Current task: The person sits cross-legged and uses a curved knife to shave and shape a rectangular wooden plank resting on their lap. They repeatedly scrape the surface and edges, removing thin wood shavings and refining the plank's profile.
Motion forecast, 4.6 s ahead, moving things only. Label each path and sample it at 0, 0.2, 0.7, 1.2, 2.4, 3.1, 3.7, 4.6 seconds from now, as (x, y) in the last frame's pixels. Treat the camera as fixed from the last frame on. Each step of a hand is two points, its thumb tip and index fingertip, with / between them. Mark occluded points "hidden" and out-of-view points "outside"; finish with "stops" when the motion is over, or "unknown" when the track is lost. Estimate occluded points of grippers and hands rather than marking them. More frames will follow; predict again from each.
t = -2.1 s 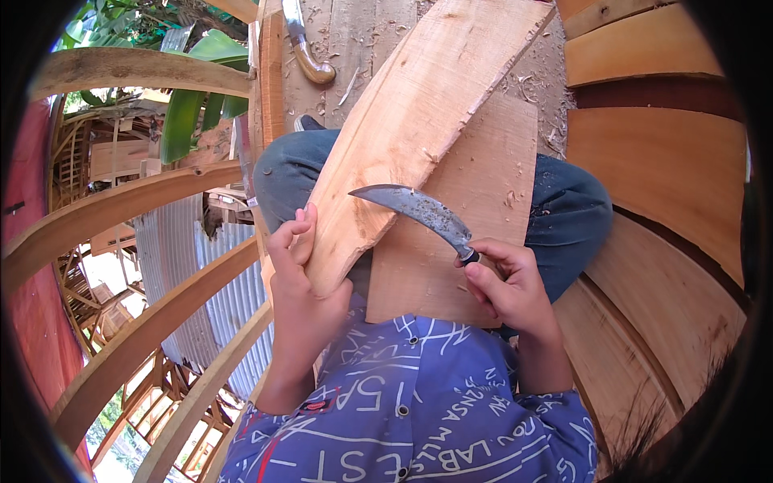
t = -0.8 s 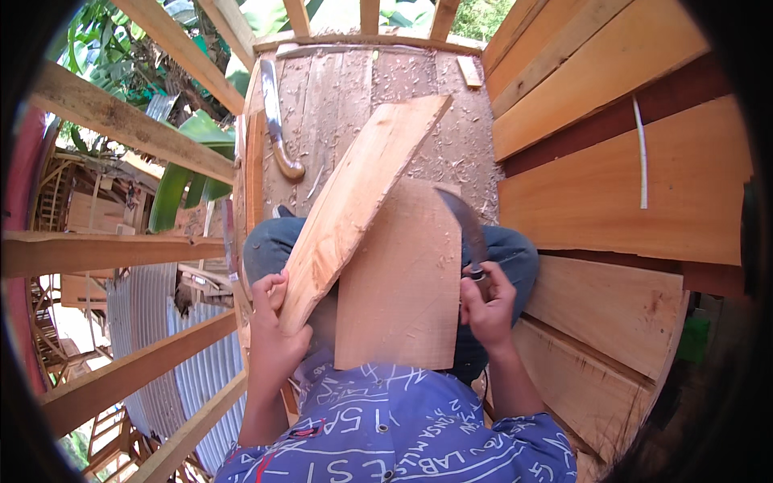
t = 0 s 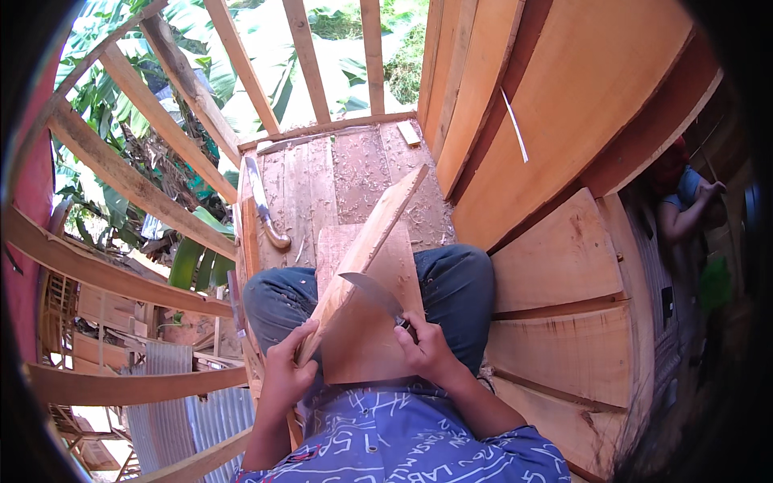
long pale wooden plank: (360, 256) (363, 275) (375, 290) (374, 290) (374, 290) (376, 287) (377, 281) (375, 293)
curved knife with dark handle: (383, 299) (390, 309) (402, 322) (405, 323) (402, 322) (412, 326) (461, 291) (395, 328)
left hand: (309, 360)/(314, 325) (322, 366)/(327, 331) (329, 374)/(338, 341) stops
right hand: (396, 333)/(397, 324) (403, 344)/(396, 341) (418, 353)/(409, 342) (418, 354)/(405, 347) (414, 356)/(404, 346) (428, 355)/(416, 352) (454, 332)/(451, 327) (415, 349)/(405, 349)

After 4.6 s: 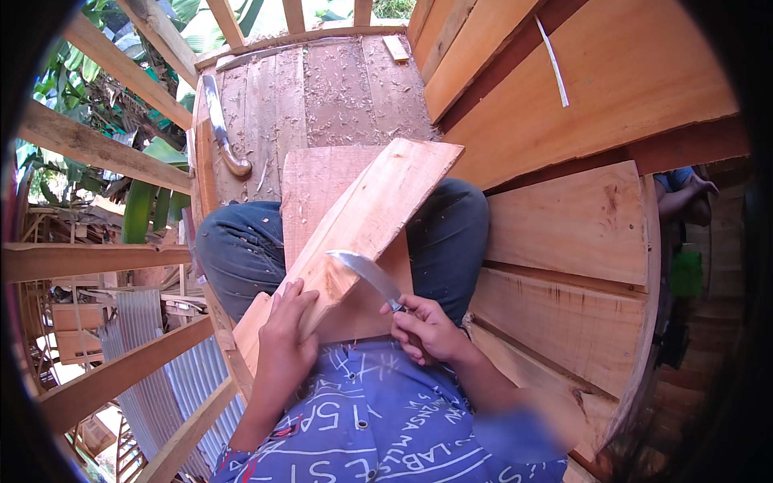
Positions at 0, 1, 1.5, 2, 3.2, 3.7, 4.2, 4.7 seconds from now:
curved knife with dark handle: (377, 278) (431, 238) (376, 268) (369, 274) (371, 278) (376, 274) (387, 260) (455, 223)
right hand: (401, 305)/(389, 303) (429, 287)/(420, 288) (395, 295)/(390, 300) (387, 306)/(384, 310) (390, 306)/(387, 312) (396, 302)/(391, 308) (408, 292)/(403, 299) (447, 269)/(448, 273)

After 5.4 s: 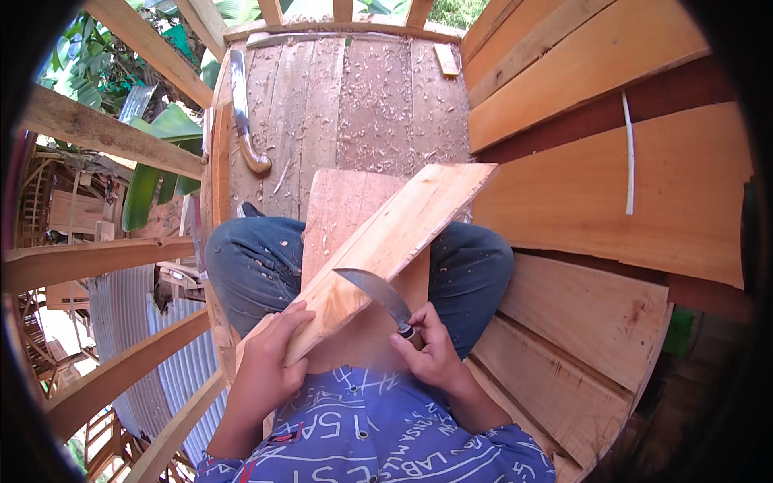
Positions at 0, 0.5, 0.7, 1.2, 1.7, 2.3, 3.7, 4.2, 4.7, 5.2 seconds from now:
long pale wooden plank: (372, 255) (372, 244) (375, 237) (375, 255) (377, 252) (374, 246) (379, 250) (382, 248) stops
curved knife with dark handle: (389, 298) (401, 268) (408, 297) (398, 311) (414, 303) (416, 301) (463, 299) (489, 290) (404, 311) (465, 294)
left hand: (299, 360)/(307, 319) (298, 348)/(312, 295) (290, 349)/(316, 288) (313, 366)/(329, 305) (316, 364)/(332, 303) (317, 362)/(330, 300) stops
right hand: (393, 332)/(406, 320) (403, 279)/(415, 292) (406, 313)/(418, 326) (400, 327)/(425, 339) (409, 314)/(443, 327) (411, 310)/(449, 324) (461, 341)/(452, 350) (471, 329)/(470, 329) (419, 351)/(414, 345) (460, 341)/(455, 340)

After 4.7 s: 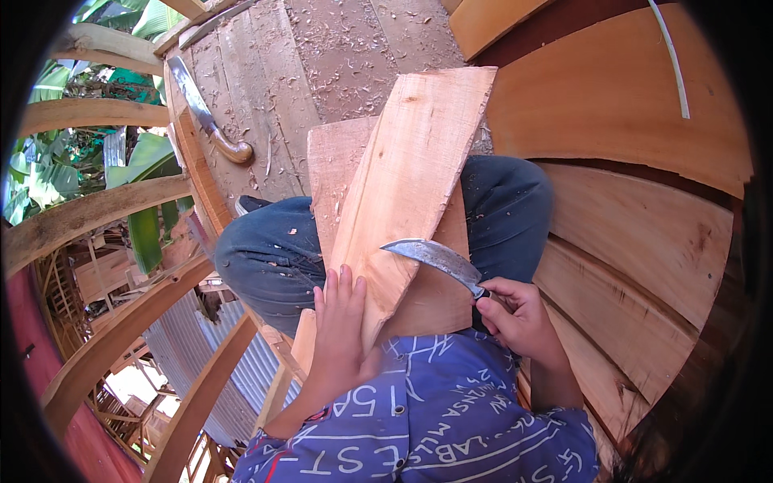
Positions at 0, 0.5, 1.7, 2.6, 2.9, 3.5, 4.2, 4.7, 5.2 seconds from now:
curved knife with dark handle: (448, 262) (512, 230) (535, 221) (443, 254) (627, 191) (436, 256) (439, 256) (437, 253) (526, 184)
right hand: (475, 304)/(467, 296) (517, 286)/(511, 284) (523, 286)/(517, 284) (475, 299)/(472, 282) (573, 250)/(576, 239) (468, 305)/(455, 300) (462, 301)/(461, 308) (467, 297)/(460, 311) (505, 257)/(506, 263)

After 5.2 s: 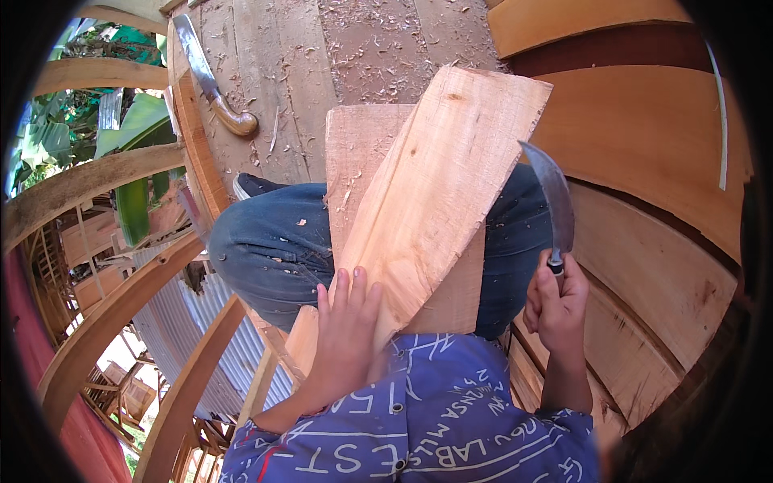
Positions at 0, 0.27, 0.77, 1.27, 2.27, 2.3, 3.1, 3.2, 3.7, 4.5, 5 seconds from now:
long pale wooden plank: (429, 196) (426, 193) (427, 192) (426, 194) (424, 192) (424, 191) (416, 190) (416, 188) (382, 176) (392, 267) (405, 256)
curved knife with dark handle: (559, 208) (454, 267) (467, 269) (558, 239) (464, 266) (462, 265) (454, 251) (449, 249) (421, 230) (491, 214) (464, 216)
left hand: (373, 349)/(378, 281) (370, 348)/(373, 280) (379, 342)/(368, 311) (381, 343)/(365, 313) (375, 342)/(365, 309) (375, 342)/(365, 309) (372, 342)/(357, 306) (366, 340)/(353, 305) (324, 345)/(325, 275) (331, 387)/(333, 339) (347, 392)/(351, 334)
right hand: (527, 278)/(525, 284) (478, 323)/(469, 329) (515, 309)/(508, 316) (513, 303)/(508, 310) (471, 287)/(500, 292) (468, 288)/(499, 293) (449, 263)/(497, 262) (449, 257)/(496, 257) (424, 258)/(440, 242) (492, 245)/(493, 250) (467, 242)/(496, 240)

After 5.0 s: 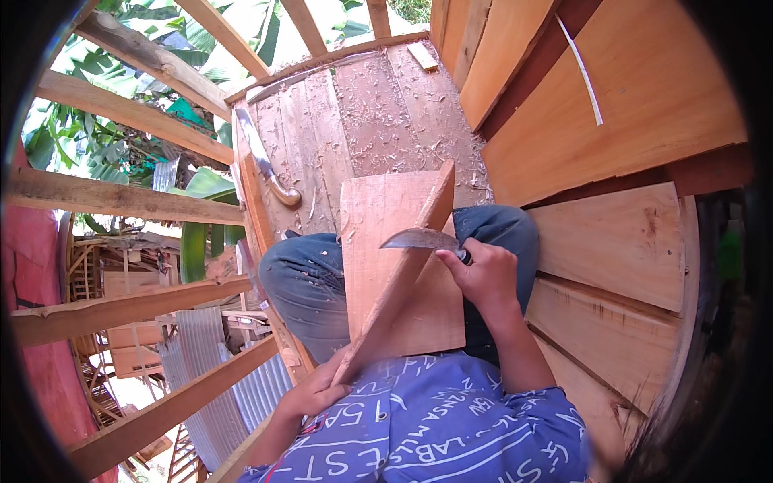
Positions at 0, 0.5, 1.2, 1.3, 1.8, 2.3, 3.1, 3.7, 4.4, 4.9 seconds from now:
long pale wooden plank: (399, 280) (401, 276) (397, 276) (398, 276) (395, 270) (390, 270) (389, 268) (390, 267) stops
curved knife with dark handle: (432, 240) (445, 223) (412, 254) (422, 243) (400, 279) (428, 221) (417, 228) (409, 243) (392, 289) (418, 238)
right hand: (434, 255)/(465, 260) (442, 243)/(479, 253) (421, 262)/(452, 267) (433, 245)/(462, 250) (419, 264)/(446, 262) (431, 236)/(450, 241) (429, 264)/(435, 250) (432, 272)/(431, 270) (431, 288)/(430, 287) (437, 278)/(434, 277)

